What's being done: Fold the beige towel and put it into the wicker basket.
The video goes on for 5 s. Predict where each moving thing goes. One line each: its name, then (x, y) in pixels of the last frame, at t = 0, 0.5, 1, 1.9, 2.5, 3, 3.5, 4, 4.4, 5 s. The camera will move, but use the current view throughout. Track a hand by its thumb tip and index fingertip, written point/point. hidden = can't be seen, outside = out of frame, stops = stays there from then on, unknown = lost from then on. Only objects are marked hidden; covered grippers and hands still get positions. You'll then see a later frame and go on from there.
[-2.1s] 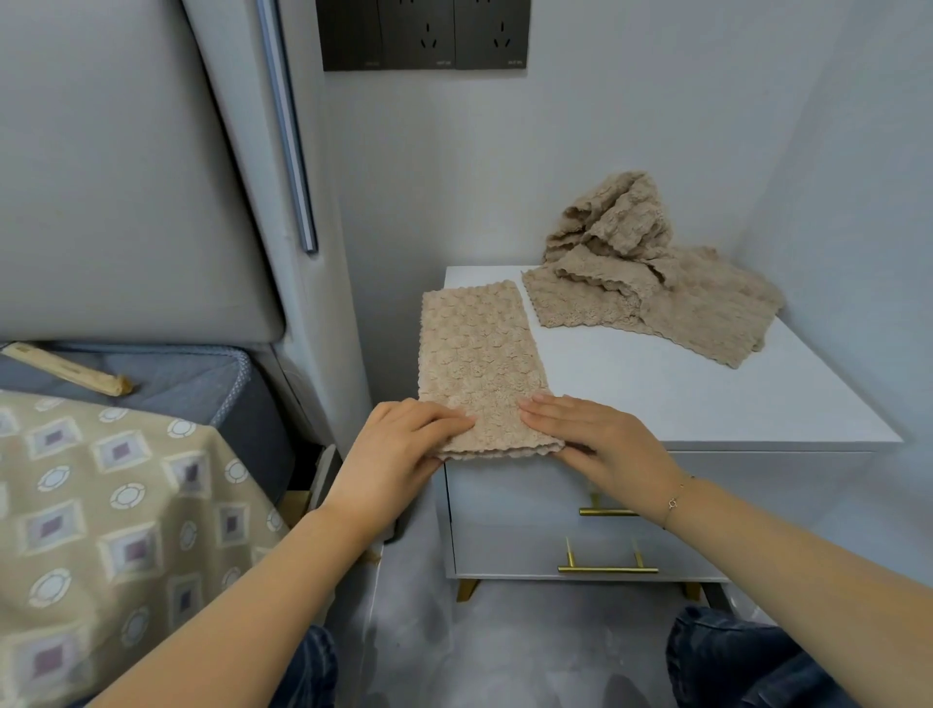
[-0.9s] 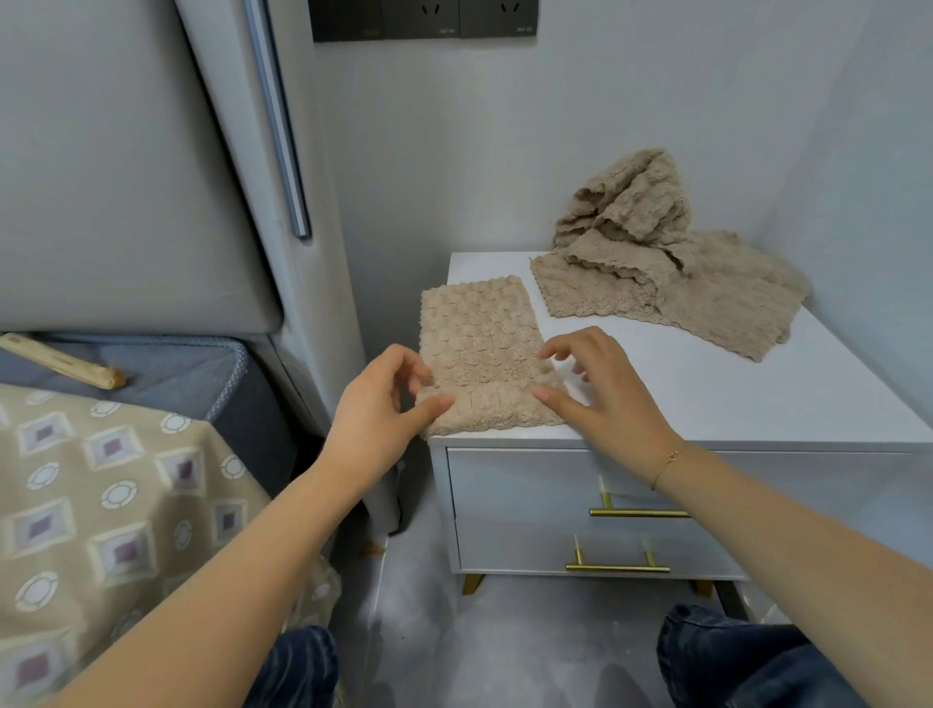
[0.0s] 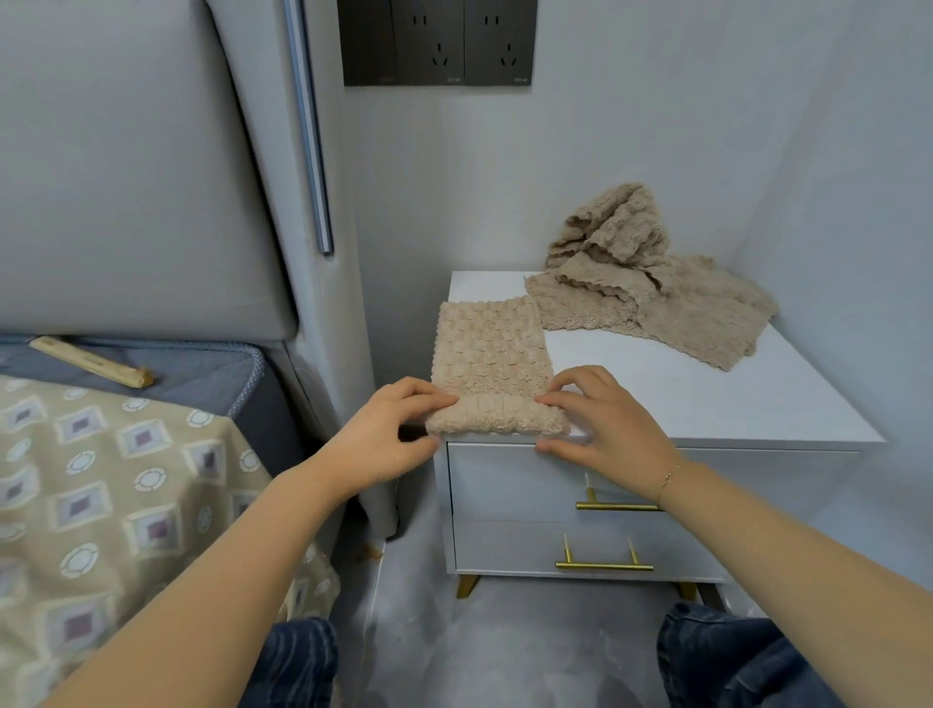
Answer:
beige textured towel: (494, 372) (509, 377) (507, 372) (511, 378) (514, 389) (510, 381) (504, 379) (511, 380) (513, 403) (511, 387)
left hand: (442, 435)/(456, 397) (476, 429)/(471, 427) (475, 390)/(434, 431) (485, 457)/(478, 396) (487, 438)/(474, 422) (488, 387)/(449, 421) (477, 381)/(470, 363) (497, 443)/(481, 382) (472, 453)/(476, 427) (485, 400)/(448, 417)
right hand: (535, 441)/(536, 399) (555, 424)/(576, 430) (543, 384)/(602, 419) (546, 444)/(543, 384) (557, 431)/(556, 403) (553, 380)/(566, 373) (544, 378)/(537, 370) (539, 437)/(533, 374) (551, 445)/(540, 406) (539, 385)/(552, 399)

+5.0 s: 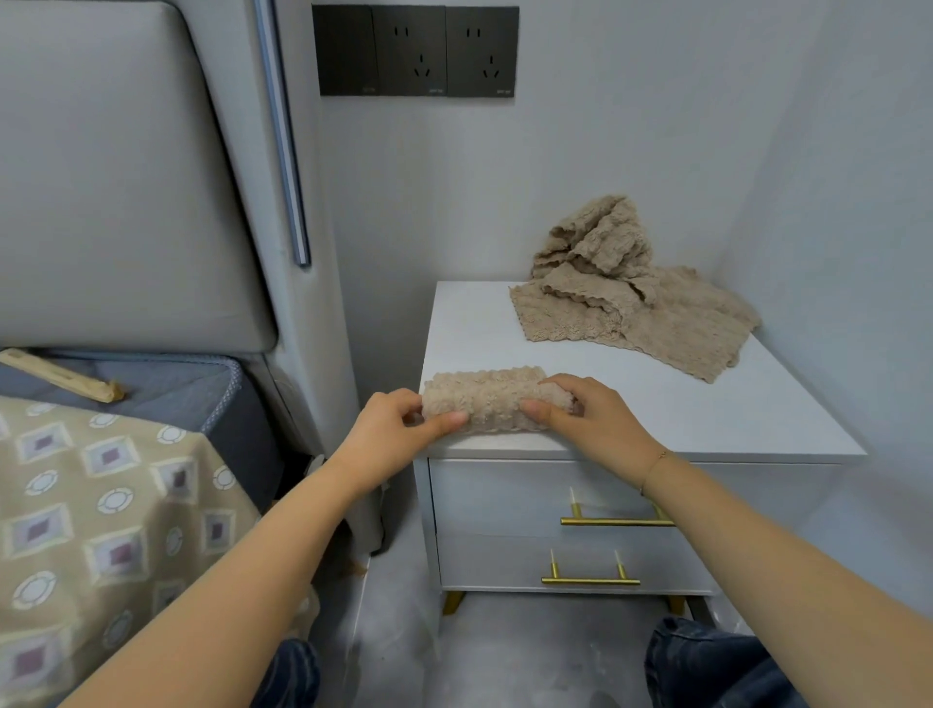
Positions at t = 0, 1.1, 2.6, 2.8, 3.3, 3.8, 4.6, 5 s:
beige textured towel: (493, 401) (489, 400) outside outside outside outside outside outside
left hand: (466, 415)/(430, 431) (478, 386)/(443, 408) outside outside outside outside outside outside
right hand: (521, 399)/(535, 412) (515, 363)/(531, 383) outside outside outside outside outside outside

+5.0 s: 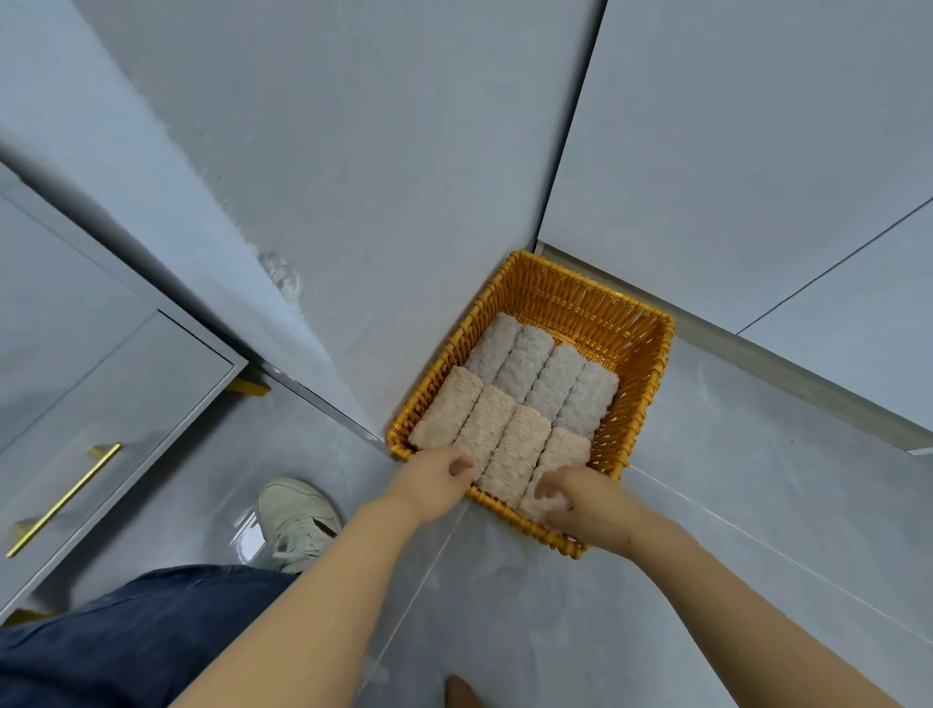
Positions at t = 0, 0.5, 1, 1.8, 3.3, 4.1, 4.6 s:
left hand: (465, 472)/(470, 465) (272, 440)/(301, 424) outside outside outside unknown
right hand: (540, 507)/(532, 488) (338, 451)/(324, 431) outside outside outside outside outside

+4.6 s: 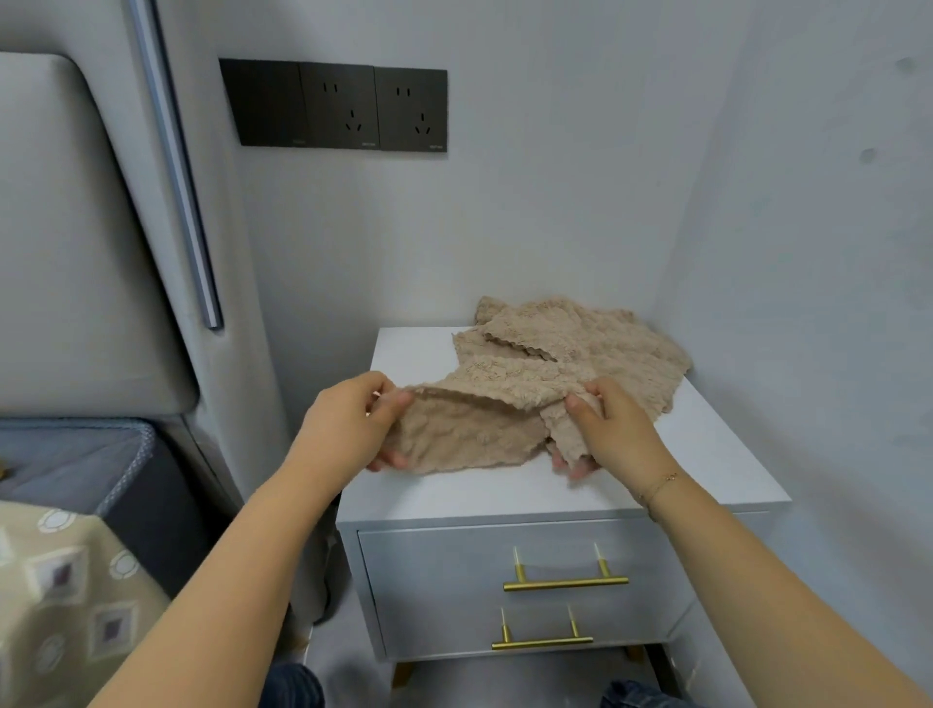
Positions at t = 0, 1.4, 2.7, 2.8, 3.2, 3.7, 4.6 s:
beige textured towel: (496, 416) (499, 462) (492, 493) (491, 492) (488, 455) (480, 451) (383, 478)
left hand: (409, 388)/(401, 413) (411, 410)/(399, 424) (380, 497)/(393, 472) (382, 494)/(398, 468) (382, 431)/(373, 445) (378, 435)/(359, 429) (334, 493)/(312, 489)
right hand: (567, 392)/(571, 397) (603, 443)/(631, 426) (609, 497)/(692, 496) (625, 512)/(687, 532) (575, 407)/(616, 433) (566, 404)/(586, 419) (438, 453)/(444, 418)

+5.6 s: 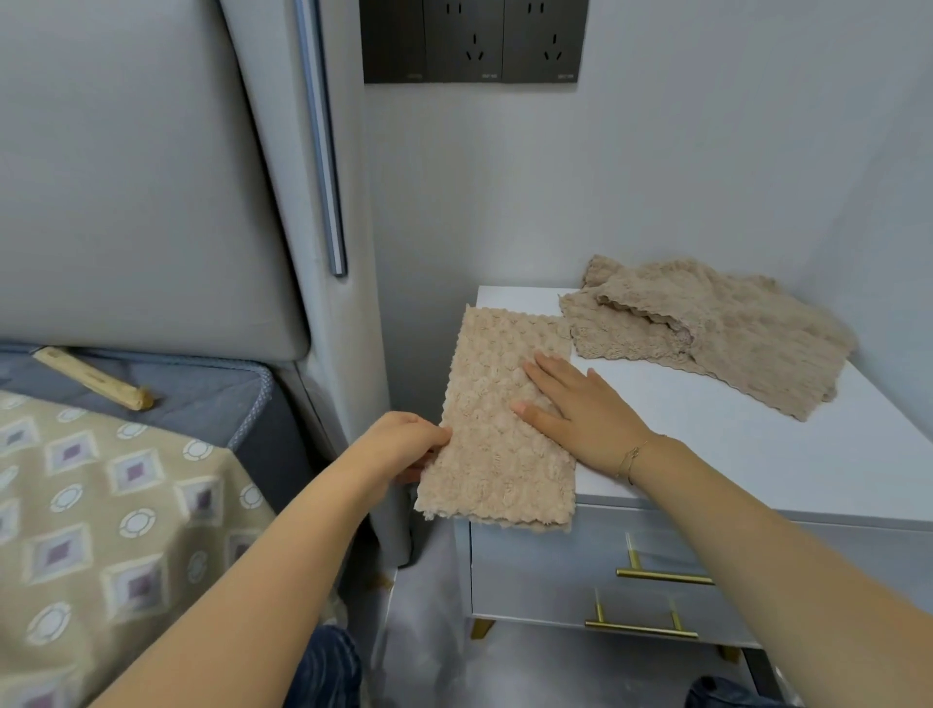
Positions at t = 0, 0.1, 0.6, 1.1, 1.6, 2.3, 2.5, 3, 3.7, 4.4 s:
beige textured towel: (503, 418) (504, 415) (525, 415) (525, 413) (521, 418) (525, 413) (524, 406) (521, 398) (517, 400) (542, 423)
left hand: (450, 432)/(449, 446) (457, 431)/(456, 442) (468, 421)/(470, 390) (496, 446)/(519, 431) (468, 533)/(495, 460) (491, 498)/(512, 471) (503, 479)/(495, 473) (492, 431)/(468, 447) (474, 438)/(492, 427) (506, 490)/(506, 465)
right hand: (517, 405)/(523, 357) (520, 400)/(522, 354) (574, 410)/(555, 395) (579, 493)/(567, 424) (592, 517)/(564, 429) (600, 492)/(571, 465) (584, 477)/(575, 462) (563, 422)/(591, 430) (585, 447)/(563, 424) (596, 488)/(604, 462)

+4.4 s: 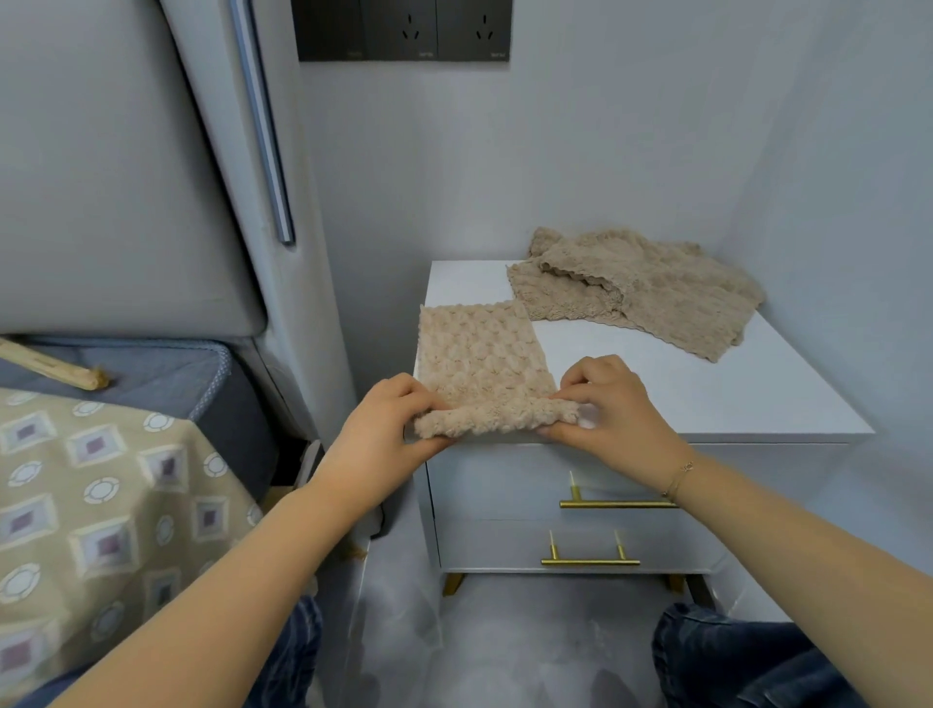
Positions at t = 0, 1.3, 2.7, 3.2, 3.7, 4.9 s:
left hand: (455, 435)/(454, 413) (450, 386)/(451, 374) (455, 372)/(418, 408) (446, 377)/(456, 355) (457, 448)/(454, 378) (452, 346)/(417, 380)
right hand: (534, 427)/(542, 405) (534, 384)/(521, 369) (519, 371)/(544, 362) (526, 373)/(509, 371) (514, 435)/(506, 378) (496, 339)/(547, 356)

